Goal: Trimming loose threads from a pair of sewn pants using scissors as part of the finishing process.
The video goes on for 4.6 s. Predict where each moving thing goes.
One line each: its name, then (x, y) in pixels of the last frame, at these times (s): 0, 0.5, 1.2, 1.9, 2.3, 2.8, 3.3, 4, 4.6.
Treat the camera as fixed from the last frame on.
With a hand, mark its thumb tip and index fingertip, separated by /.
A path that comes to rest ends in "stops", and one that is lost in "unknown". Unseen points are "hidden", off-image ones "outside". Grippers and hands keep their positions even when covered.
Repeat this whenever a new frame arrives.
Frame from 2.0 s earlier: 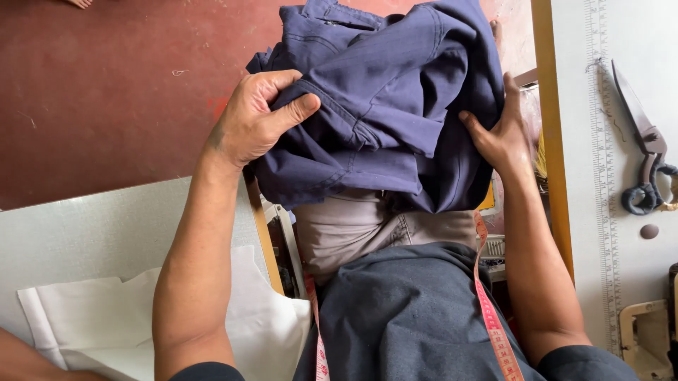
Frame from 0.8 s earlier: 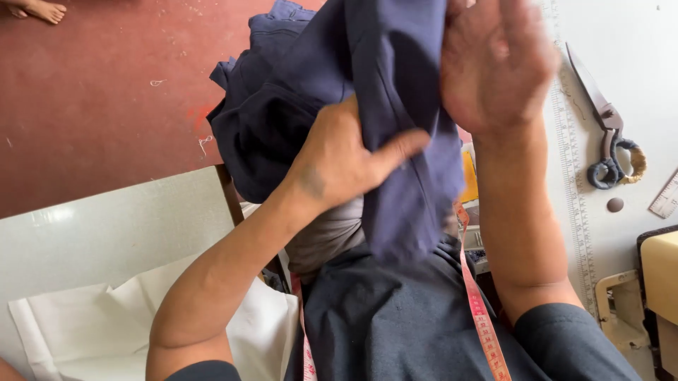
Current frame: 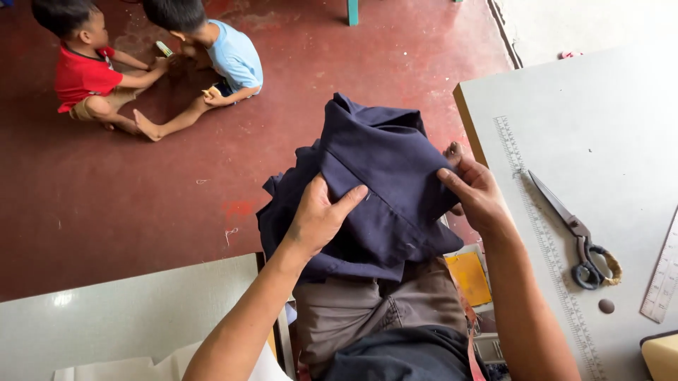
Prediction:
navy blue pants: (366, 190) (356, 185) (359, 190) (345, 190) (347, 193) (357, 196) (346, 198) (355, 217) (341, 223)
left hand: (367, 188)/(360, 174) (313, 163)/(282, 129) (329, 174)/(332, 188) (286, 153)/(286, 170) (283, 150)/(281, 162) (334, 189)/(336, 168) (332, 190)/(344, 178) (307, 148)/(299, 165) (309, 164)/(299, 163)
right hand: (440, 171)/(442, 176) (418, 174)/(418, 175) (402, 182)/(404, 171) (387, 223)/(390, 184) (421, 213)/(416, 206) (399, 225)/(402, 217) (362, 237)/(381, 170) (401, 294)/(391, 280) (378, 251)/(361, 240)

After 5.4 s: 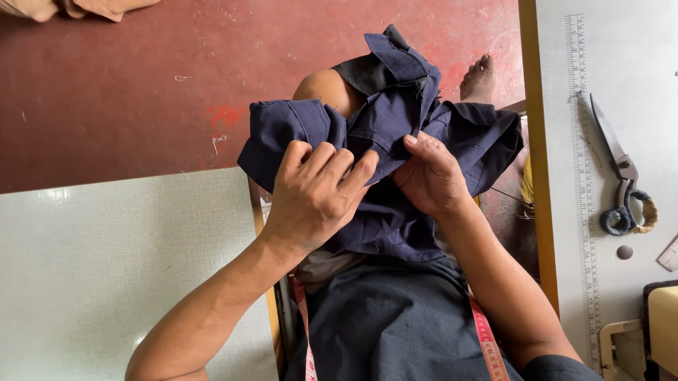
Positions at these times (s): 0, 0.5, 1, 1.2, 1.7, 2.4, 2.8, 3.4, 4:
navy blue pants: (381, 143) (367, 148) (362, 154) (369, 161) (372, 162) (377, 164) (380, 163) (365, 156) (358, 134)
left hand: (367, 158)/(369, 154) (299, 73)/(280, 106) (298, 101)/(294, 90) (299, 105)/(300, 89) (303, 84)/(294, 83) (332, 90)/(327, 87) (349, 100)/(345, 103) (298, 75)/(300, 73) (288, 61)/(257, 65)
right hand: (405, 139)/(394, 139) (373, 185)/(369, 159) (378, 102)/(370, 74) (353, 63)/(336, 47) (385, 62)/(385, 66) (381, 85)/(385, 85) (381, 103)/(381, 104) (392, 102)/(400, 68) (392, 214)/(395, 185)

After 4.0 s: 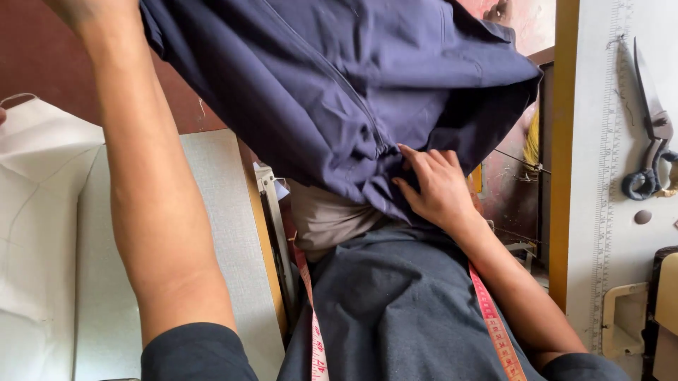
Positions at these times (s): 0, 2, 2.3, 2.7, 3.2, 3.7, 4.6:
navy blue pants: (360, 90) (357, 88) (354, 83) (346, 76) (341, 84) (343, 129) (478, 38)
left hand: outside/(235, 0) outside/(189, 2) outside outside/(187, 4) outside/(201, 4) outside/(192, 7) outside
right hand: (395, 180)/(400, 149) (425, 144)/(437, 134) (457, 164)/(468, 156) (443, 160)/(446, 160) (445, 166)/(455, 167) (443, 269)/(457, 261) (573, 82)/(654, 5)

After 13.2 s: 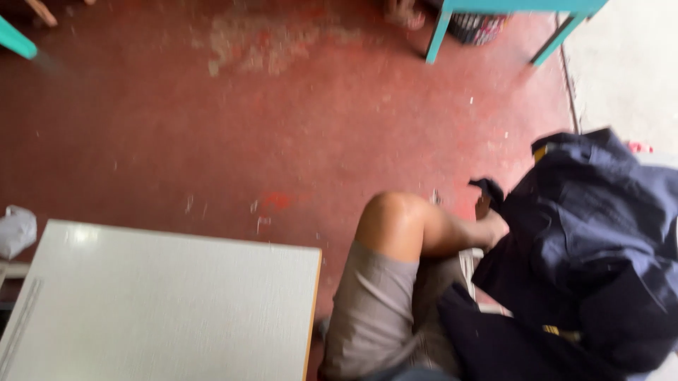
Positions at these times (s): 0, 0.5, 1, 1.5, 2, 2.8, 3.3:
navy blue pants: (577, 254) (577, 254) (574, 235) (597, 240) (583, 253) (587, 264) (593, 262)

